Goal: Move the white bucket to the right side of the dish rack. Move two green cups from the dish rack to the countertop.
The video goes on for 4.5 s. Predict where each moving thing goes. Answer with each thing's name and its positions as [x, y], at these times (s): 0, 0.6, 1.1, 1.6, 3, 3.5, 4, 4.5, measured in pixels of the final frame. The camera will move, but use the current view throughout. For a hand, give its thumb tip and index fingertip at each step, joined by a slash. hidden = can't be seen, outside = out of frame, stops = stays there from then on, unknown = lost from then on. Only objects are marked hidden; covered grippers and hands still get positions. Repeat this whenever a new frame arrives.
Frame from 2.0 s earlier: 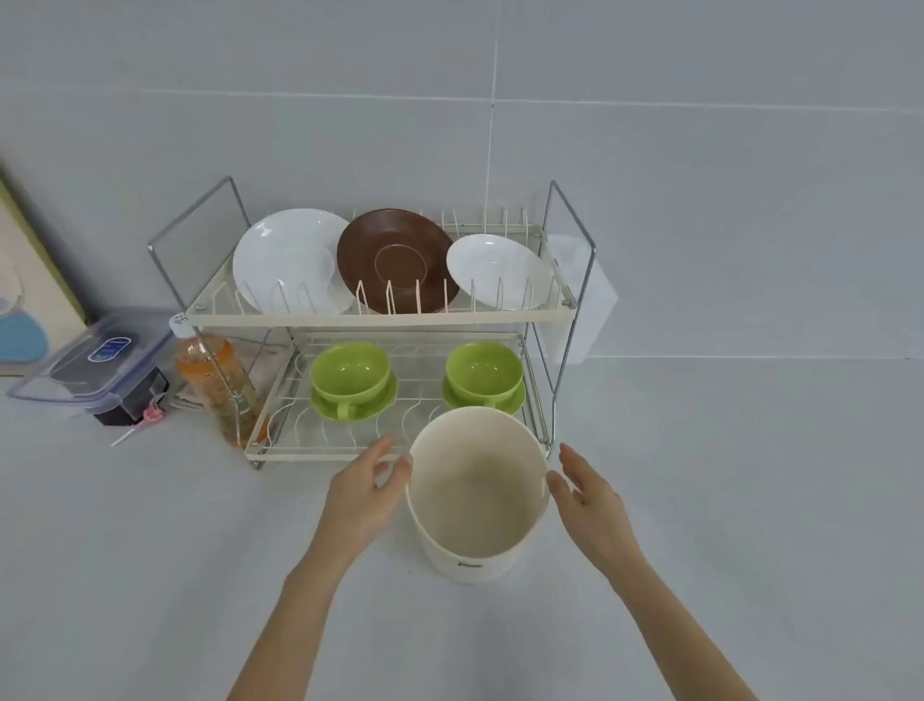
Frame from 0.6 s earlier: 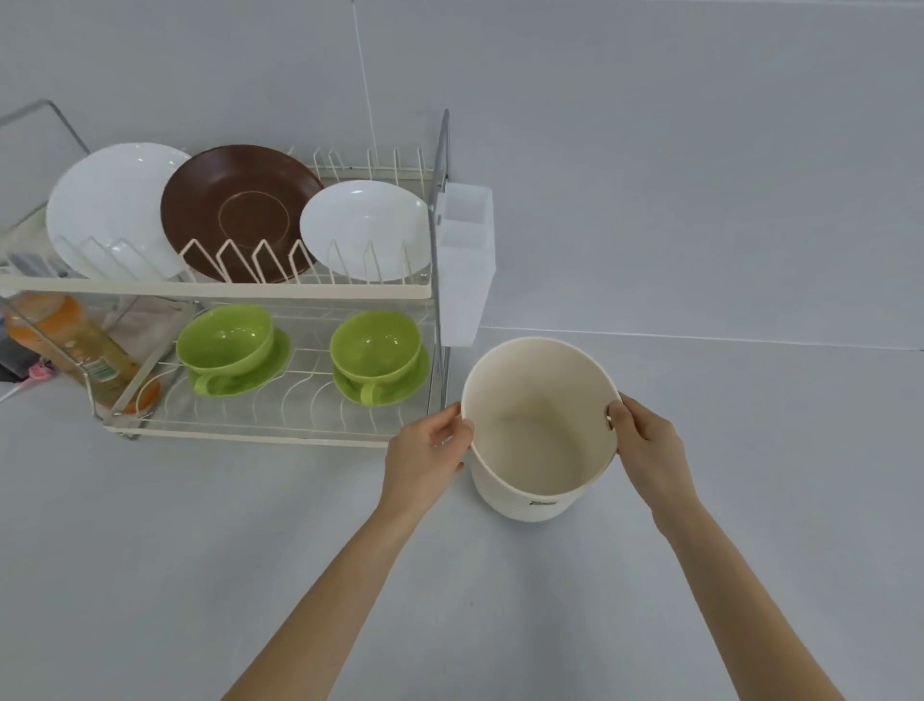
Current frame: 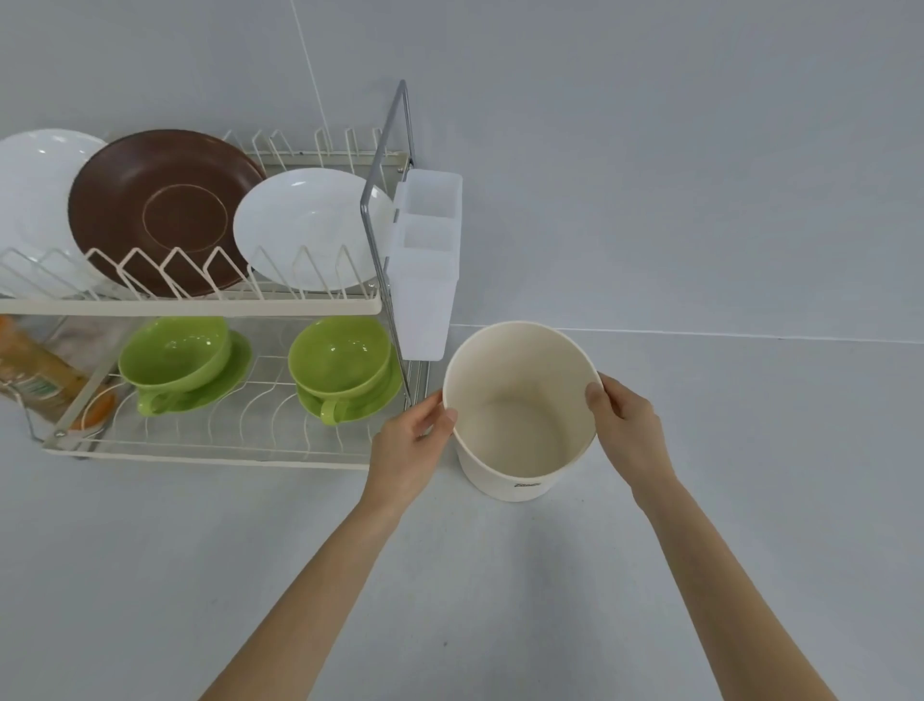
green cup: [341, 361] [341, 361] [341, 361] [337, 361] [299, 540] [306, 536] [295, 539] [295, 539]
green saucer: [349, 402] [349, 402] [349, 402] [338, 403] [276, 609] [278, 605] [256, 594] [256, 594]
left hand: [452, 406]/[456, 383] [392, 442]/[395, 400] [238, 435]/[243, 395] [288, 356]/[283, 359] [249, 545]/[261, 523] [265, 540]/[274, 525] [141, 445]/[158, 428] [122, 347]/[132, 354]
right hand: [596, 384]/[570, 387] [543, 441]/[562, 385] [361, 451]/[382, 424] [362, 370]/[390, 383] [337, 567]/[335, 563] [331, 563]/[365, 541] [239, 472]/[282, 427] [200, 361]/[245, 367]

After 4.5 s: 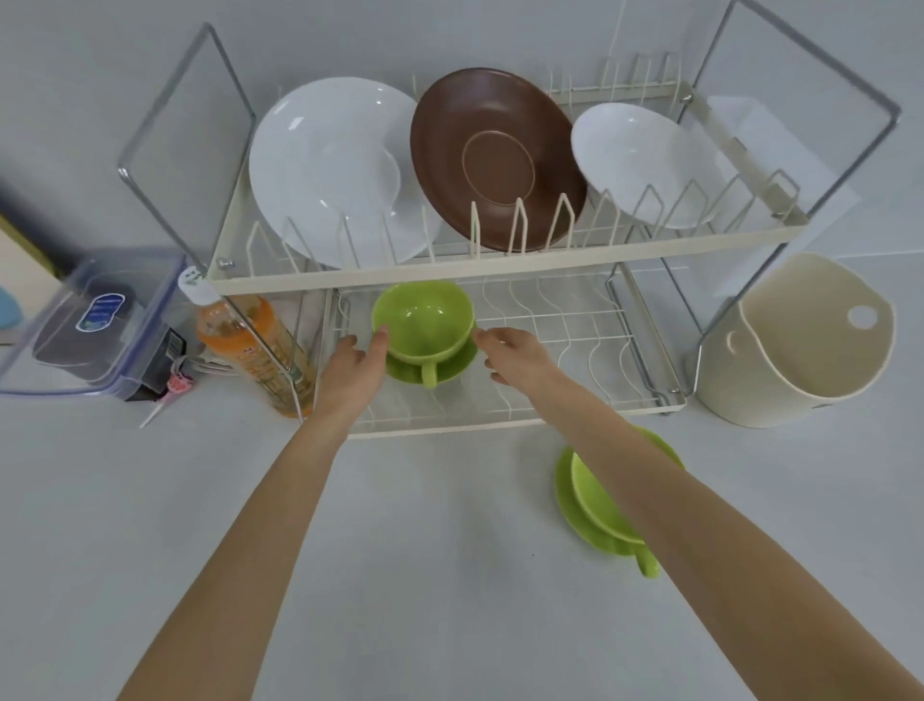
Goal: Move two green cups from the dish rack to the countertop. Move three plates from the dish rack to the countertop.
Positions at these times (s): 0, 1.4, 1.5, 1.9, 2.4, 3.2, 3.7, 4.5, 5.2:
green cup: [423, 322] [453, 496] [456, 496] [454, 500] [451, 491] stops
green saucer: [429, 367] [455, 557] [456, 557] [454, 558] [459, 518] stops
brown plate: [497, 160] [497, 160] [497, 160] [497, 160] [497, 160] [497, 160] [502, 165] [485, 91] [451, 372]
small white plate: [650, 165] [650, 165] [650, 165] [650, 165] [650, 165] [650, 165] [648, 171] [658, 108] [777, 365]
left hand: [383, 322]/[357, 332] [407, 522]/[403, 503] [410, 521]/[407, 504] [413, 522]/[403, 504] [416, 494]/[391, 455] [449, 69]/[435, 34] [437, 153]/[414, 184] [388, 53]/[397, 72] [316, 402]/[340, 367]
right hand: [467, 328]/[480, 332] [503, 513]/[497, 508] [503, 512]/[496, 509] [501, 514]/[500, 502] [506, 516]/[506, 454] [704, 103]/[673, 53] [639, 134]/[646, 114] outside/[685, 8] [861, 316]/[843, 326]

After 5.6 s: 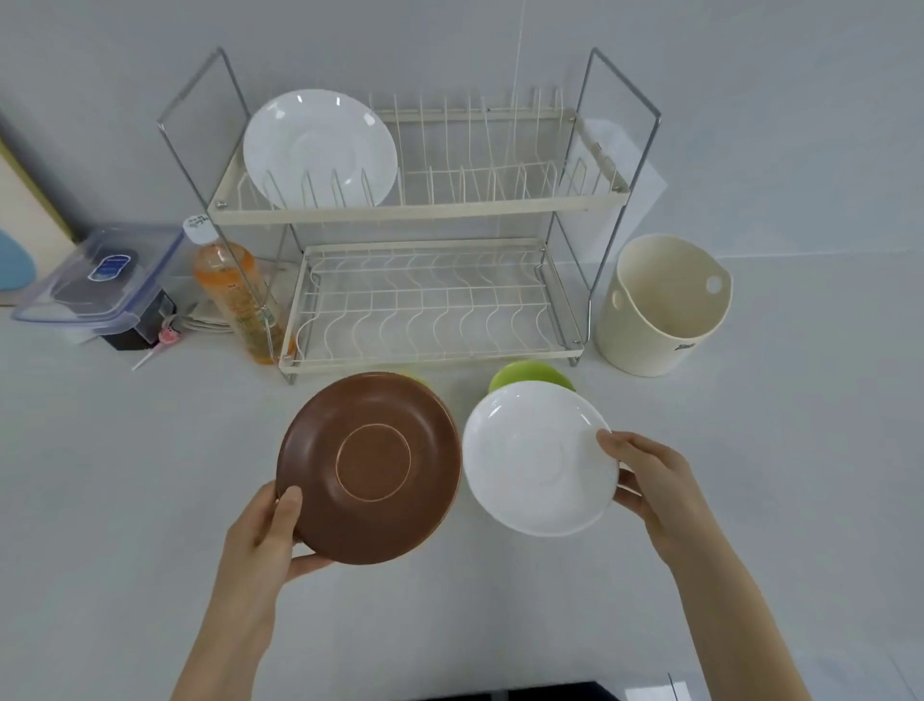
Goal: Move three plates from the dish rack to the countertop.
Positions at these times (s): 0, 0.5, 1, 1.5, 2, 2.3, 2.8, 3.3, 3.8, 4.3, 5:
brown plate: [371, 465] [387, 561] [406, 564] [406, 552] stops
small white plate: [540, 457] [536, 544] [544, 541] [545, 540] [544, 531] stops
large white plate: [319, 150] [319, 150] [319, 150] [319, 150] [319, 150] [319, 150] [319, 150] [322, 157] [319, 70] [295, 264] [260, 512]
left hand: [297, 487]/[323, 485] [320, 579]/[342, 571] [343, 580]/[358, 576] [331, 563]/[336, 544] [341, 450]/[332, 414] [324, 321]/[318, 284] [252, 126]/[255, 108] [282, 144]/[260, 132] [239, 57]/[240, 61] [174, 269]/[176, 218] [166, 530]/[181, 491]
right hand: [596, 441]/[584, 447] [587, 526]/[577, 530] [596, 529]/[585, 528] [606, 525]/[591, 524] [570, 431]/[571, 388] [525, 339]/[514, 287] [426, 121]/[417, 117] [397, 156]/[388, 169] [412, 54]/[394, 51] [392, 228]/[371, 215] [323, 488]/[336, 506]

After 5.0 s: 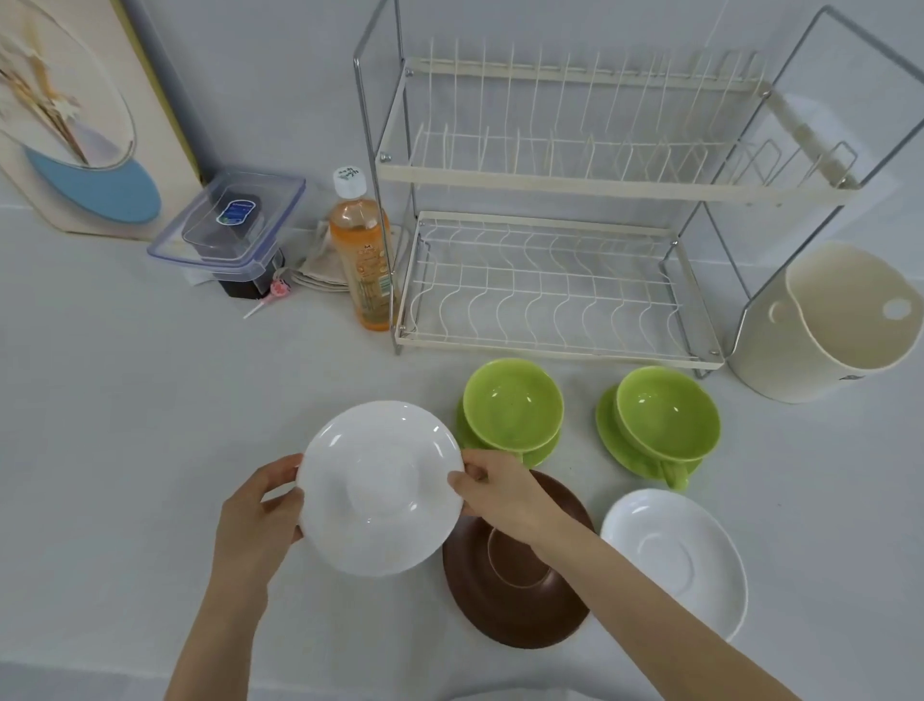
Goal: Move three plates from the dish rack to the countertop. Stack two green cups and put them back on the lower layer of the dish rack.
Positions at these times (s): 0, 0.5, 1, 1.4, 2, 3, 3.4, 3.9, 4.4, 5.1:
green cup: [667, 416] [667, 416] [667, 416] [667, 416] [670, 416] [887, 425] [835, 451] [828, 453] [798, 451] [805, 448]
green cup: [513, 406] [513, 406] [513, 406] [513, 406] [519, 409] [791, 461] [797, 498] [788, 496] [786, 499] [794, 500]
left hand: [297, 492]/[310, 455] [303, 506]/[309, 476] [393, 473]/[392, 442] [522, 487]/[510, 462] [532, 452]/[554, 470] [797, 502]/[830, 526] [801, 510]/[840, 538] [804, 509]/[828, 537] [794, 452]/[753, 432] [777, 453]/[764, 430]
right hand: [450, 475]/[456, 494] [427, 485]/[424, 482] [508, 460]/[492, 436] [686, 478]/[679, 449] [680, 466]/[678, 489] outside [872, 496]/[908, 539] [850, 497]/[857, 540] [893, 468]/[858, 452] [871, 450]/[863, 438]

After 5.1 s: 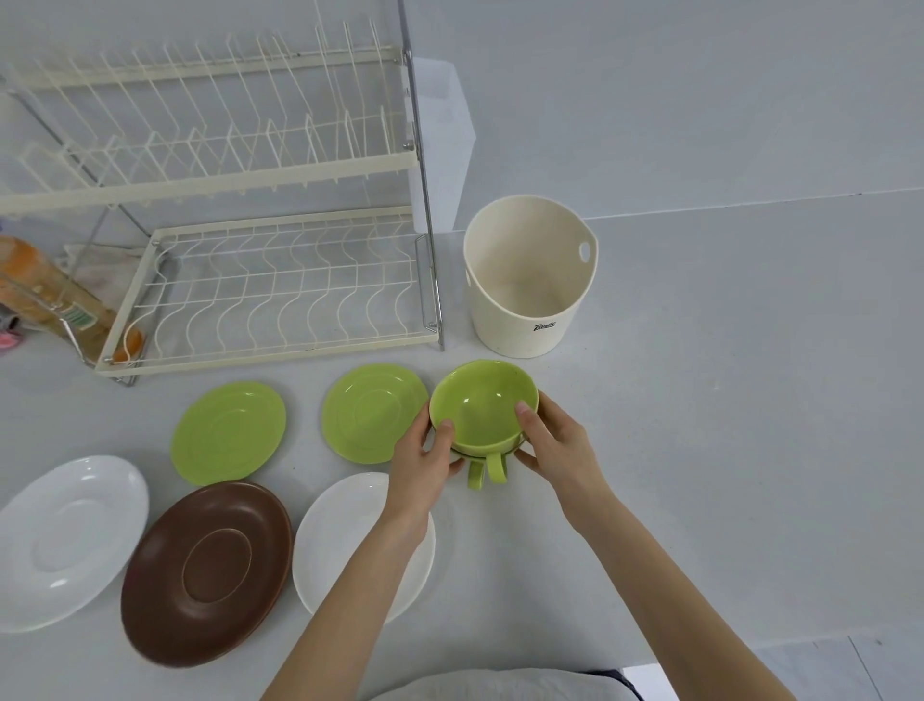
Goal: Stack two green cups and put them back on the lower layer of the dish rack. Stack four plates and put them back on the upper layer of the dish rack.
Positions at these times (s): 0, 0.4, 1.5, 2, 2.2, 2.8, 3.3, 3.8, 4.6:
green cup: [484, 406] [409, 380] [170, 264] stops
green cup: [479, 458] [405, 440] [178, 312] stops
brown plate: [209, 571] [209, 571] [209, 571] [209, 571] [209, 571] [209, 571] [209, 571] [215, 569] [354, 543]
left hand: [446, 418]/[453, 396] [362, 395]/[370, 364] [118, 274]/[134, 251] [123, 264]/[134, 249] [121, 260]/[133, 244] [101, 301]/[102, 295] [166, 468]/[177, 446] [175, 492]/[191, 482] [305, 474]/[314, 469]
right hand: [515, 399]/[505, 389] [441, 378]/[429, 364] [193, 248]/[192, 254] [192, 242]/[206, 259] [185, 240]/[203, 253] [200, 283]/[228, 272] [264, 459]/[271, 443] [263, 494]/[267, 489] [390, 462]/[387, 452]

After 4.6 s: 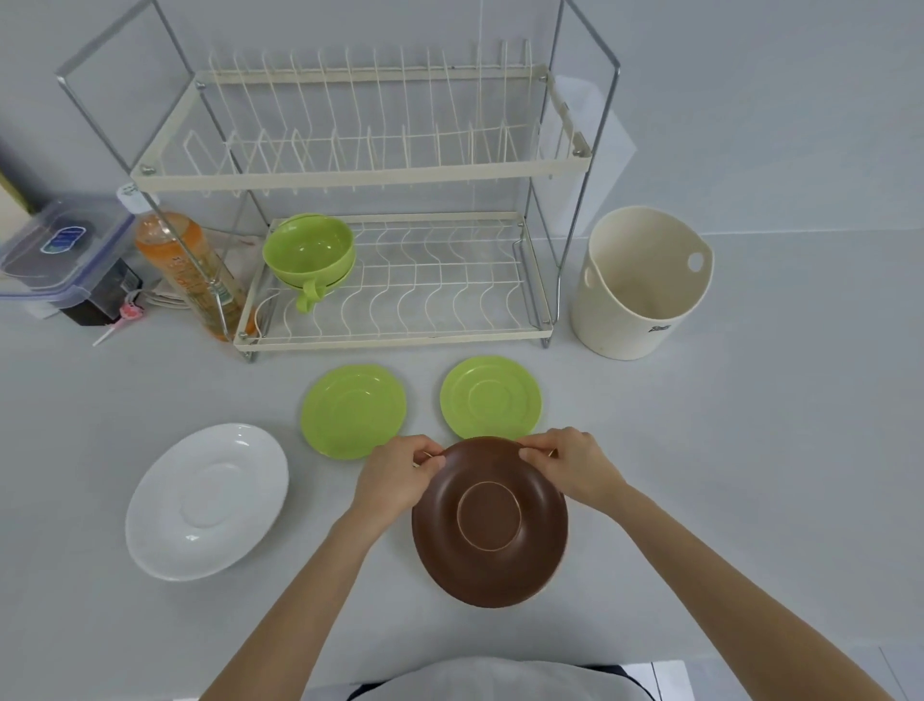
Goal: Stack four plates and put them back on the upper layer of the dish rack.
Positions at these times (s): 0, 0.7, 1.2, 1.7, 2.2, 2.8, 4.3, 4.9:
brown plate: [489, 519] [496, 528] [465, 511] [432, 501] [432, 501] [431, 501] [428, 581] [428, 581]
large white plate: [208, 500] [208, 500] [208, 500] [216, 496] [250, 489] [316, 463] [428, 495] [429, 498]
left hand: [439, 451]/[440, 449] [449, 461]/[446, 455] [309, 440]/[318, 427] [168, 485]/[130, 469] [173, 505]/[172, 493] [237, 476]/[243, 460] [366, 501]/[371, 489] [367, 500]/[369, 488]
right hand: [522, 444]/[510, 437] [529, 456]/[516, 451] [508, 451]/[500, 445] [477, 451]/[473, 449] [477, 452]/[473, 452] [480, 453]/[469, 457] [527, 425]/[522, 433] [540, 416]/[531, 420]

